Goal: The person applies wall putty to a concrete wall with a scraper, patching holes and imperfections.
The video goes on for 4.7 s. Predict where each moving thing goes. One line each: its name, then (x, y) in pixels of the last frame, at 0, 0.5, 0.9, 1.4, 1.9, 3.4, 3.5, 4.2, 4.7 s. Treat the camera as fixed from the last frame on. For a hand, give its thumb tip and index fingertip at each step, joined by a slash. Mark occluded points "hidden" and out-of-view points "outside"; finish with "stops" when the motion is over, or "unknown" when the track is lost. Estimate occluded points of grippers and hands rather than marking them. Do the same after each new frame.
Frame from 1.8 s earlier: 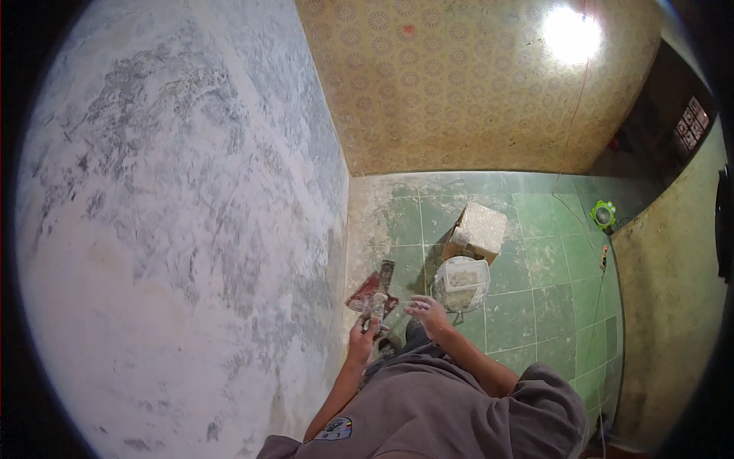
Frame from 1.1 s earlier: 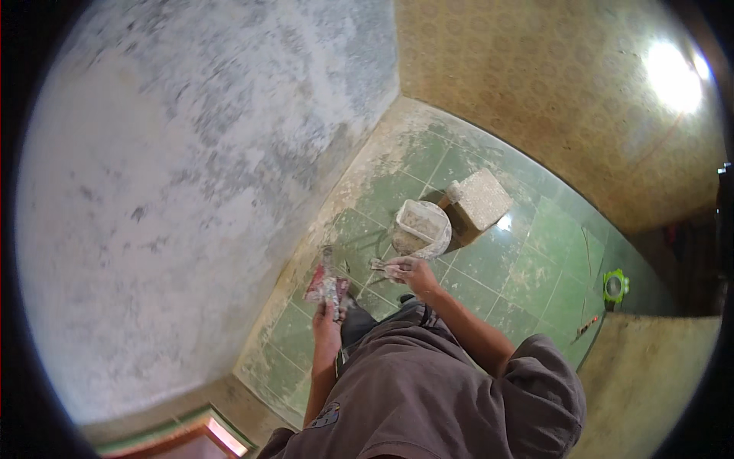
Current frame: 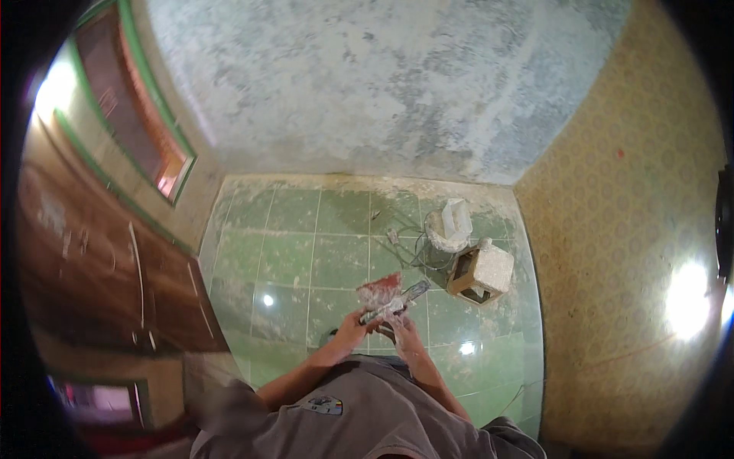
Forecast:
wide red scraper: (380, 291) (411, 343) (402, 358) (354, 372) (372, 354) (488, 292) (490, 277) (482, 260) (479, 279)
narrow metal putty knife: (397, 302) (429, 339) (432, 352) (381, 346) (398, 355) (503, 291) (504, 277) (490, 255) (491, 273)
left hand: (379, 317)/(380, 309) (417, 371)/(408, 357) (404, 382)/(403, 373) (357, 388)/(361, 374) (368, 374)/(370, 366) (479, 298)/(474, 305) (470, 270)/(466, 277) (445, 240)/(442, 245) (402, 263)/(400, 268)
right hand: (390, 313)/(386, 311) (423, 359)/(418, 354) (419, 376)/(417, 369) (363, 377)/(375, 370) (404, 359)/(402, 355) (495, 298)/(489, 303) (498, 283)/(494, 288) (486, 263)/(492, 263) (487, 277)/(486, 282)

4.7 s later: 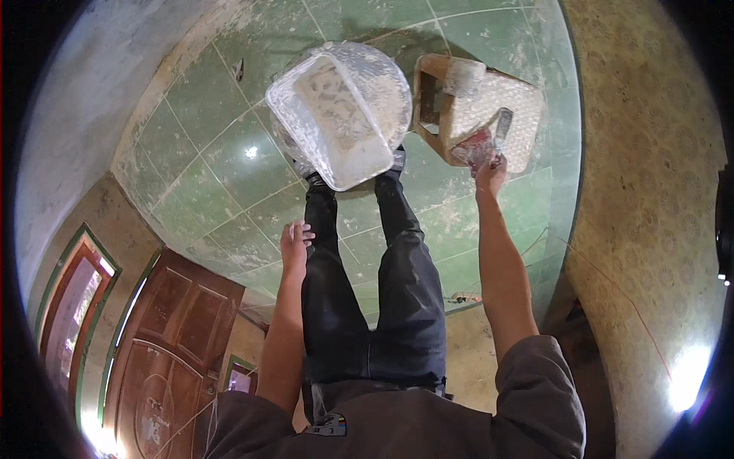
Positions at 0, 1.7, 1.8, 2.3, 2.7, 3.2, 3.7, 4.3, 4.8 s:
wide red scraper: (475, 149) (525, 177) (525, 173) (546, 162) hidden hidden hidden hidden hidden
narrow metal putty knife: (500, 135) (532, 156) (530, 153) (524, 149) stops
white plastic putty tray: (329, 119) (522, 130) (522, 126) stops
folded piece of sandpaper: (240, 70) (240, 70) (240, 70) (240, 70) (240, 70) (240, 70) (240, 70) (256, 78) (270, 101)
left hand: (298, 222)/(303, 222) (497, 152)/(486, 151) (496, 148)/(485, 147) (469, 173)/(461, 172) (343, 242)/(338, 253) (279, 135)/(277, 137) (264, 72)/(250, 77) (264, 82)/(260, 86) (268, 110)/(273, 108)
right hand: (490, 150)/(491, 151) (542, 183)/(548, 179) (540, 180)/(546, 176) (546, 177)/(544, 178) (476, 218)/(470, 224) (421, 115)/(441, 111) (419, 109)/(448, 106) (402, 118)/(444, 103) (416, 109)/(448, 106)

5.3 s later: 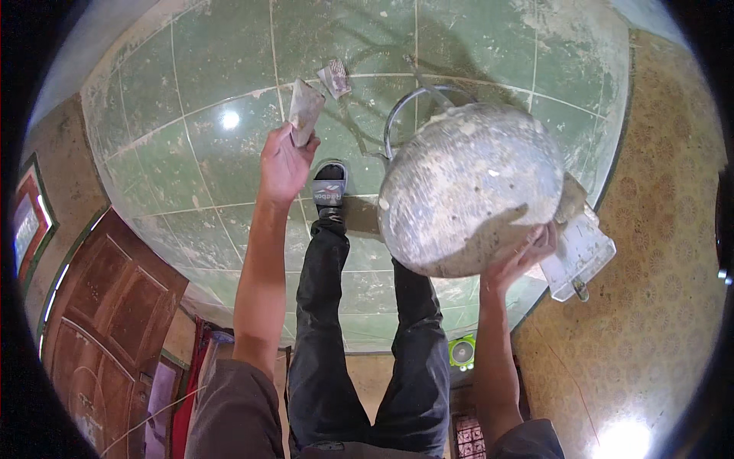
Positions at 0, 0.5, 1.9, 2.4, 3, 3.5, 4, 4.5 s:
narrow metal putty knife: (579, 288) (579, 288) (546, 322) (497, 324) (544, 306) (567, 265) (457, 263) (529, 245)
folded piece of sandpaper: (304, 111) (466, 333) (585, 337) (596, 356) (584, 350) (506, 328) (491, 325) (501, 327)
left hand: (280, 125)/(295, 119) (388, 268)/(372, 209) (510, 306)/(509, 284) (520, 319)/(516, 315) (503, 319)/(497, 291) (410, 300)/(405, 272) (398, 290)/(394, 271) (410, 288)/(407, 280)
right hand: (536, 229)/(547, 222) (522, 297)/(520, 282) (547, 354)/(540, 344) (498, 365)/(498, 352) (541, 337)/(518, 335) (555, 307)/(540, 297) (459, 299)/(477, 288) (526, 284)/(537, 278)

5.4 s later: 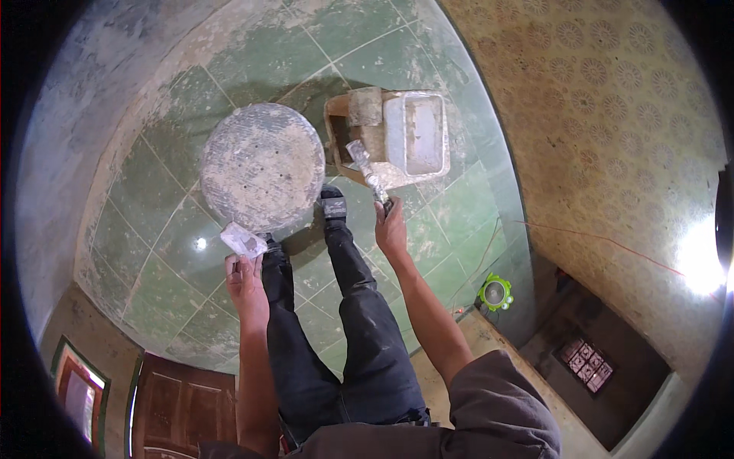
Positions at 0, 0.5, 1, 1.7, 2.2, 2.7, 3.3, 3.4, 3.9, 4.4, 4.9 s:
narrow metal putty knife: (368, 173) (424, 151) (428, 161) stops
round metal stool: (263, 166) (263, 166) (263, 166) (162, 225) (118, 265) (113, 259) stops
folded piece of sandpaper: (243, 241) (237, 246) (215, 213) (142, 251) (114, 286) (182, 322) (356, 373) (367, 392) (378, 446) outside outside
left hand: (243, 257)/(246, 257) (233, 261)/(236, 254) (206, 226)/(207, 215) (136, 265)/(140, 244) (108, 286)/(112, 275) (191, 336)/(193, 331) (372, 408)/(359, 393) (388, 415)/(374, 401) outside/(385, 455) outside outside
right hand: (380, 203)/(390, 201) (425, 179)/(439, 178) (364, 167)/(373, 154) (203, 170)/(210, 166) (116, 194)/(138, 199) (196, 301)/(200, 280) (356, 351)/(343, 340) (373, 374)/(353, 368) (366, 442)/(361, 426) outside/(304, 446) outside/(281, 451)

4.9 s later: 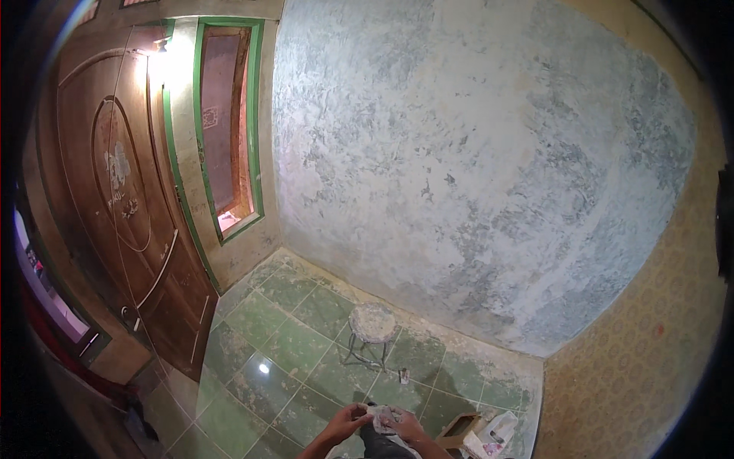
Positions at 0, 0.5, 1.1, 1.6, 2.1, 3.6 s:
folded piece of sandpaper: (384, 419) (356, 360) (349, 303) (330, 287) (324, 286) (334, 260)
left hand: (371, 415)/(369, 413) (345, 353)/(349, 362) (345, 291)/(345, 299) (320, 275)/(317, 284) (313, 270)/(314, 279) (329, 247)/(326, 258)
right hand: (380, 416)/(384, 412) (362, 358)/(359, 351) (353, 301)/(352, 301) (332, 280)/(331, 285) (328, 282)/(328, 285) (337, 253)/(343, 256)

